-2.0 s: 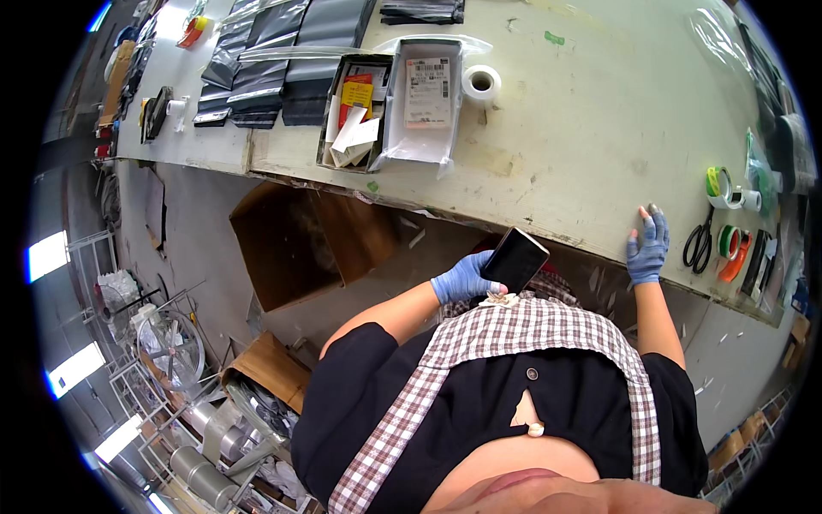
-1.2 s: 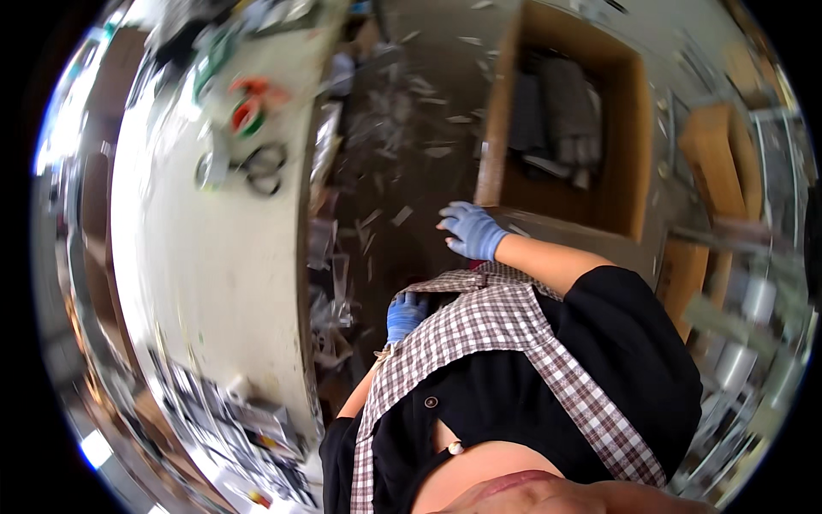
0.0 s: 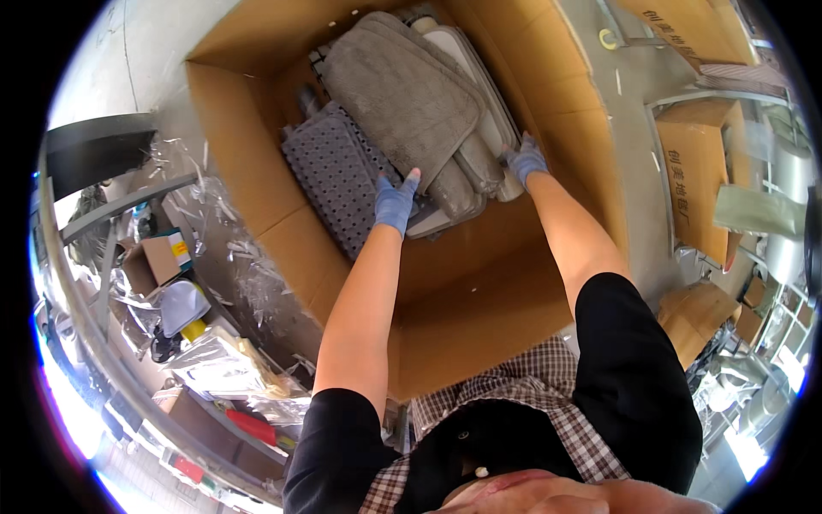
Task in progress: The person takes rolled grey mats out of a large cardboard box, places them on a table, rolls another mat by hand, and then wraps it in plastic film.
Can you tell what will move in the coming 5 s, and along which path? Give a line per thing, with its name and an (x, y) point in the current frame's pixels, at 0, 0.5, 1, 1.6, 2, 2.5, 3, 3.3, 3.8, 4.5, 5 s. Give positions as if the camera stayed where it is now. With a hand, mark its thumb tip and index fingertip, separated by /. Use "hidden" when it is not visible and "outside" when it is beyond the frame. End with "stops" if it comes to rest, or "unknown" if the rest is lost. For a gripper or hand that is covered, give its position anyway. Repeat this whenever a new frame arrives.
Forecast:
stack of flat grey mats: (401, 96) (373, 109) (257, 331) hidden hidden (233, 488) (236, 504) (245, 503) outside hidden outside
rolled fluffy grey mat: (479, 164) (442, 201) (432, 465) hidden hidden hidden hidden hidden hidden outside outside
rolled fluffy grey mat: (451, 189) (411, 226) (395, 452) hidden hidden hidden hidden hidden hidden hidden hidden
perforated lavender bath mat: (337, 173) (337, 173) (498, 333) outside hidden outside (528, 214) (470, 342) stops
small grey mat with pale backing: (473, 84) (437, 70) (414, 142) (135, 364) (84, 314) (203, 281) (421, 313) (421, 313) (421, 313) hidden hidden
clear plastic sleeve: (451, 189) (411, 228) (264, 298) hidden hidden hidden hidden hidden hidden hidden outside
clear plastic sleeve: (479, 164) (443, 205) (287, 324) hidden hidden hidden hidden hidden hidden outside outside
left hand: (421, 172)/(378, 173) (388, 179)/(357, 176) (365, 397)/(350, 321) (266, 489)/(232, 449) (276, 485)/(240, 449) (278, 477)/(245, 444) (289, 474)/(259, 443) (293, 478)/(264, 450) (309, 493)/(280, 467) outside outside
right hand: (502, 146)/(527, 129) (447, 161)/(455, 146) (456, 429)/(448, 426) outside outside outside (560, 89)/(551, 58) (442, 373)/(432, 345) outside outside outside

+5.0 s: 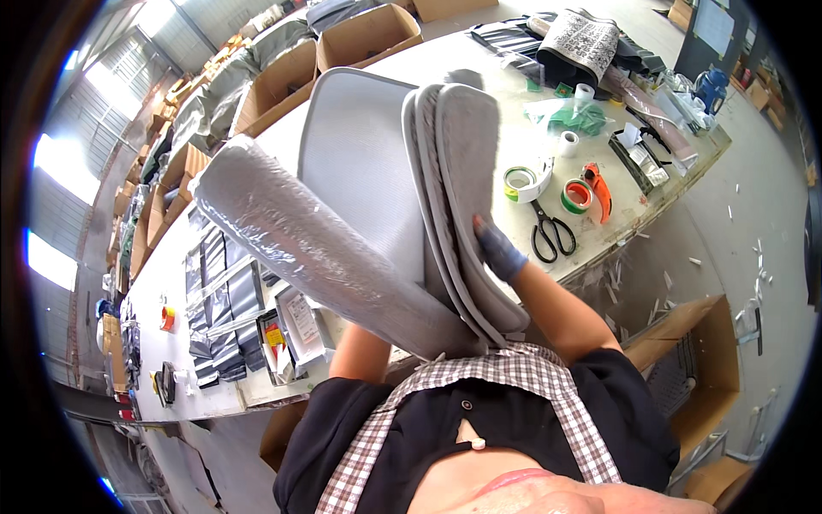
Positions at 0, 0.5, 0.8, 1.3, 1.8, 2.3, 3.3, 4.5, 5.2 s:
stack of flat grey mats: (411, 193) (449, 205) (427, 211) (419, 171) (422, 182) (422, 182) (420, 215) (366, 140) (366, 140)
rolled fluffy grey mat: (327, 251) (385, 273) (432, 211) (441, 194) (466, 192) (526, 145) (534, 104) stops
rolled fluffy grey mat: (462, 82) (420, 231) (425, 231) (418, 230) (429, 228) (403, 234) (548, 153) (489, 174) (460, 241)
clear plastic sleeve: (517, 218) (420, 231) (425, 231) (418, 230) (429, 228) (403, 234) (548, 153) (489, 174) (460, 241)
clear plastic sleeve: (327, 251) (385, 273) (432, 211) (441, 194) (466, 192) (526, 145) (534, 104) stops
yellow-green tape roll with dispenser: (524, 181) (541, 179) (520, 160) stops
red and green tape roll: (577, 195) (575, 198) (595, 162) stops
black scissors: (548, 230) (545, 246) (564, 214) (576, 204) stops
right hand: (472, 221)/(462, 215) (534, 227)/(541, 204) (557, 174)/(561, 161) (478, 246)/(474, 216) (458, 222)/(493, 187) (542, 184)/(552, 143) (550, 211)/(564, 161) (510, 122)/(480, 130) (488, 307)/(467, 185)

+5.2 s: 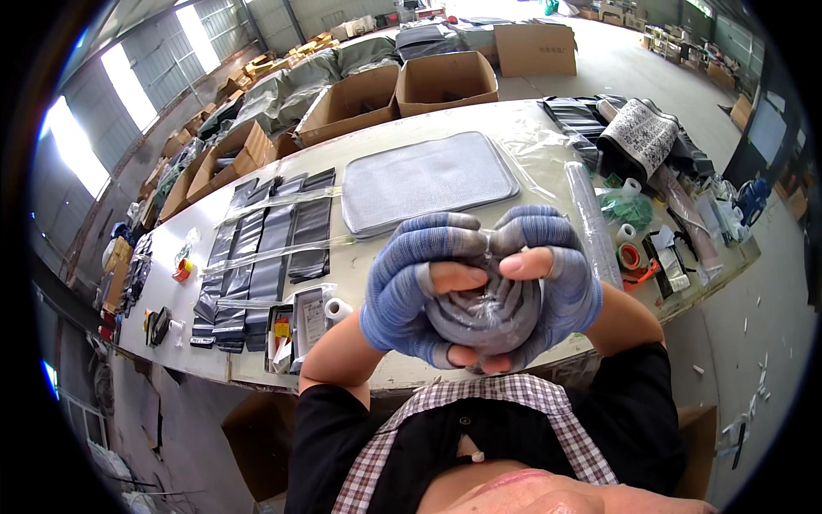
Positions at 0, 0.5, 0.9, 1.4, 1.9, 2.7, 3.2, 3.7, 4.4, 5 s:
rolled fluffy grey mat: (590, 221) (590, 221) (590, 221) (590, 221) (590, 221) (590, 221) (590, 221) (590, 221) (603, 220) (639, 322)
rolled fluffy grey mat: (485, 306) (490, 322) (477, 322) (475, 310) (471, 326) (496, 205) (460, 186) (418, 311) (428, 264) (432, 282)
clear plastic sleeve: (485, 306) (488, 329) (474, 345) (476, 348) (475, 362) (432, 318) (252, 446) hidden hidden hidden
clear plastic sleeve: (590, 221) (590, 221) (590, 221) (590, 221) (590, 221) (590, 221) (590, 221) (590, 221) (603, 220) (639, 322)
left hand: (477, 364)/(478, 274) (483, 368)/(476, 297) (460, 343)/(436, 309) (454, 361)/(413, 325) (445, 381)/(407, 356) (393, 395)/(391, 391) (213, 473)/(213, 470) (229, 424)/(224, 425) (412, 329)/(396, 289) (571, 325)/(583, 235)
right hand: (492, 362)/(503, 274) (511, 368)/(500, 294) (503, 335)/(518, 298) (516, 342)/(526, 307) (531, 349)/(554, 333) (471, 184)/(485, 157) (430, 231)/(436, 197) (427, 341)/(403, 316) (627, 275)/(629, 263) (578, 369)/(638, 274)

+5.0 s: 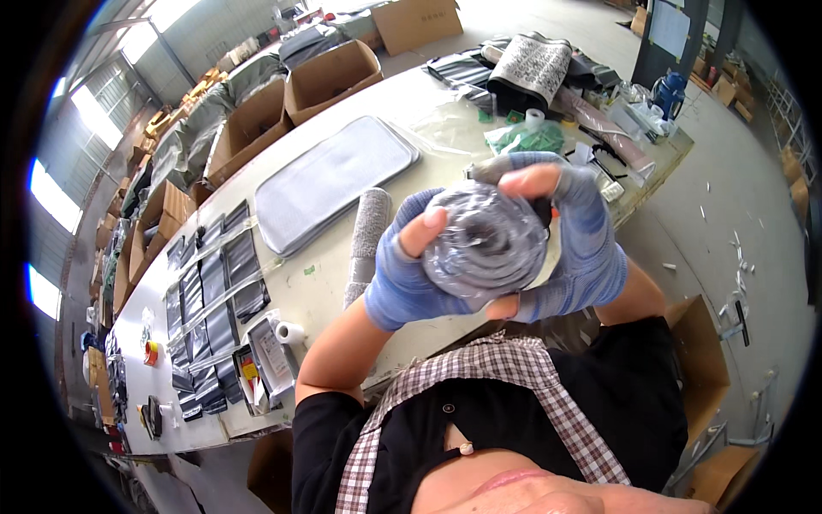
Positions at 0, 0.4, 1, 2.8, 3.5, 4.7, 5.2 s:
rolled fluffy grey mat: (485, 242) (399, 315) (459, 385) (453, 194) (489, 186) (452, 263) (479, 200)
rolled fluffy grey mat: (367, 244) (367, 244) (367, 244) (367, 244) (367, 244) (375, 263) (410, 220)
clear plastic sleeve: (485, 242) (381, 325) (434, 397) (453, 267) (245, 496) hidden hidden
strip of clear plastic film: hidden hidden hidden hidden (497, 150) (455, 255) (466, 236)
yellow-green tape roll with dispenser: (465, 198) (465, 198) (465, 198) (465, 198) (465, 198) (465, 198) (486, 114)
left hand: (474, 268)/(464, 173) (450, 364)/(411, 277) (483, 390)/(485, 325) (461, 293)/(464, 285) outside (391, 327)/(364, 309) (409, 280)/(397, 264)
right hand: (493, 314)/(514, 189) (431, 358)/(436, 273) (458, 387)/(489, 306) (477, 197)/(482, 148) (507, 100)/(496, 86) (435, 308)/(418, 314) (473, 227)/(459, 230)

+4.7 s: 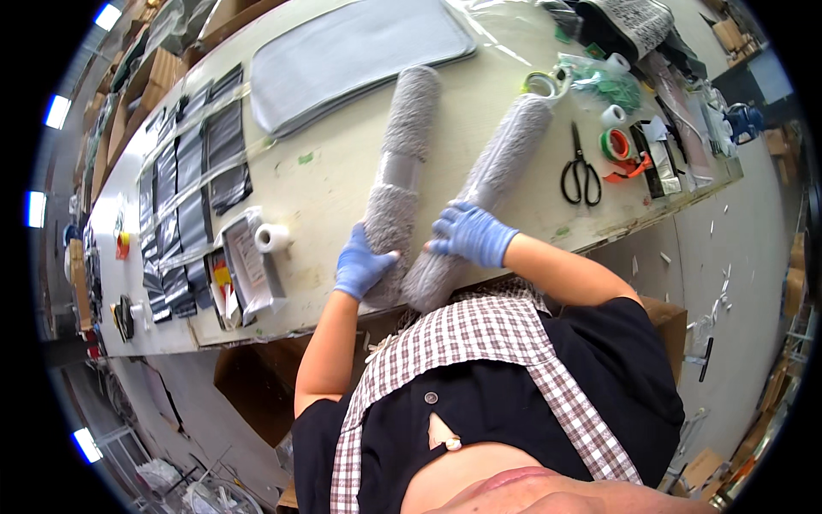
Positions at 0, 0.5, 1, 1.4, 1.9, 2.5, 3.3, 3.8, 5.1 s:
stack of flat grey mats: (357, 58) (357, 58) (357, 58) (355, 56) (367, 76) (391, 118) (409, 129) stops
rolled fluffy grey mat: (485, 193) (533, 129) (551, 132) (548, 121) (548, 121) (549, 132) (440, 88) (427, 124) (407, 195)
rolled fluffy grey mat: (399, 180) (454, 139) (513, 92) (471, 85) (519, 38) (521, 16) stops
strip of clear plastic film: (489, 182) (510, 166) (530, 150) (547, 137) (548, 134) (549, 131) (452, 92) (438, 129) (418, 210)
yellow-green tape roll with dispenser: (545, 86) (569, 40) (572, 46) stops
left hand: (395, 252)/(366, 221) (435, 208)/(420, 178) (419, 112)/(408, 110) (344, 90)/(354, 100) (359, 125)/(362, 128) (373, 185)/(377, 188) (434, 103)/(447, 101) (395, 117)/(446, 118) (416, 227)/(406, 187)
right hand: (453, 242)/(431, 243) (519, 158)/(502, 155) (565, 170)/(557, 154) (447, 124)/(488, 88) (519, 48)/(534, 34) (542, 156)/(581, 138) (478, 110)/(482, 72) (447, 147)/(452, 119) (443, 210)/(437, 166)

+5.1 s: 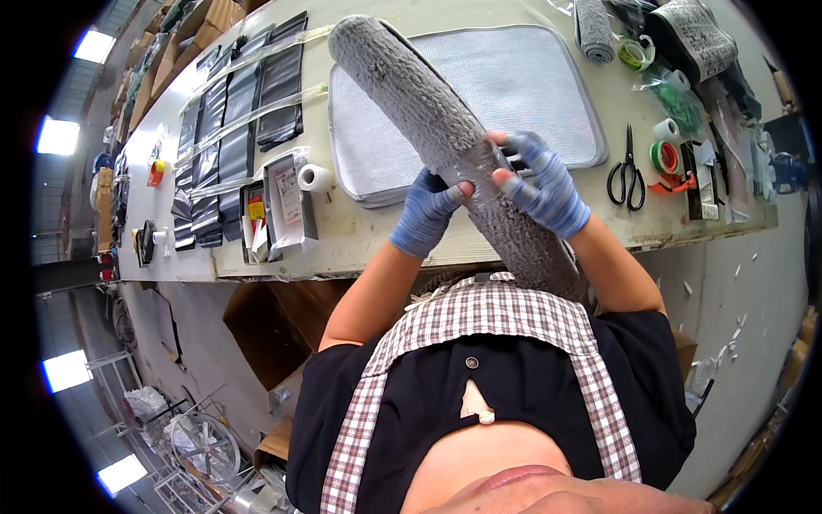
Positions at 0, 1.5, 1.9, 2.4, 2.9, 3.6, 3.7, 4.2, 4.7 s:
rolled fluffy grey mat: (462, 154) (416, 171) (445, 115) (442, 144) (431, 99) stops
rolled fluffy grey mat: (593, 28) (593, 28) (593, 28) (593, 6) (631, 12) (509, 110) (499, 117) (480, 142) (449, 149)
strip of clear plastic film: (473, 167) (694, 190) (695, 307) hidden hidden hidden hidden hidden hidden
left hand: (467, 185)/(462, 148) (412, 133)/(443, 126) (430, 85)/(456, 81) (441, 173)/(430, 154) (459, 187)/(467, 185) (496, 129)/(503, 102) (494, 145)/(488, 105) (448, 168)/(459, 133) (459, 180)/(476, 140)

